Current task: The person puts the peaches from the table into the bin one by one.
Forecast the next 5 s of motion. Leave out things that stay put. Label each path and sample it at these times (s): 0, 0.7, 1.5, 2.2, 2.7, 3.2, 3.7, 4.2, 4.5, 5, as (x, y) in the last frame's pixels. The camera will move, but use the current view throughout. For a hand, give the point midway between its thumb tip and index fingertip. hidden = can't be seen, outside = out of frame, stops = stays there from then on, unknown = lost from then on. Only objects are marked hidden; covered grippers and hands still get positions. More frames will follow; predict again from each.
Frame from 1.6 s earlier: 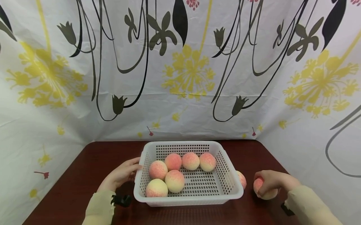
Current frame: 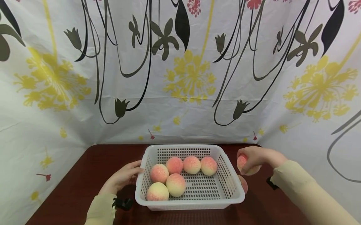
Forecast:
pink and yellow peach: (248, 164) (231, 159) (217, 164) (207, 176) (204, 184) (201, 189) (198, 192) (196, 192) stops
right hand: (244, 168) (226, 163) (212, 167) (204, 181) (201, 187) (196, 190) (193, 193) (191, 194) stops

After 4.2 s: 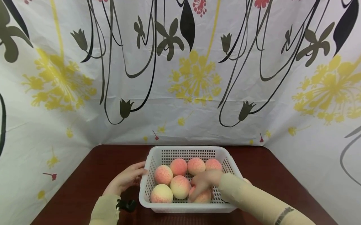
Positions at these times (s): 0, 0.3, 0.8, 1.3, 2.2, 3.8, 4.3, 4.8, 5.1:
pink and yellow peach: (249, 190) (249, 190) (249, 190) (249, 190) (249, 190) (246, 185) (247, 184) (252, 179) (257, 171)
right hand: (195, 196) (195, 197) (193, 195) (197, 183) (247, 176) (241, 187) (244, 186) (253, 179) (257, 171)

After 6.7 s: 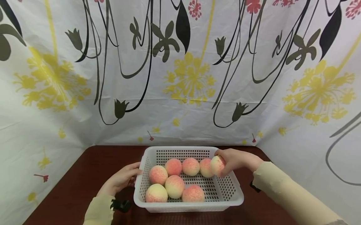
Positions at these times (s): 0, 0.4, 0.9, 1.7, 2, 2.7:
pink and yellow peach: (219, 166) (216, 171) (214, 176) (214, 183) (215, 185) (214, 186)
right hand: (221, 167) (219, 174) (216, 178) (218, 184) (219, 186) (217, 188)

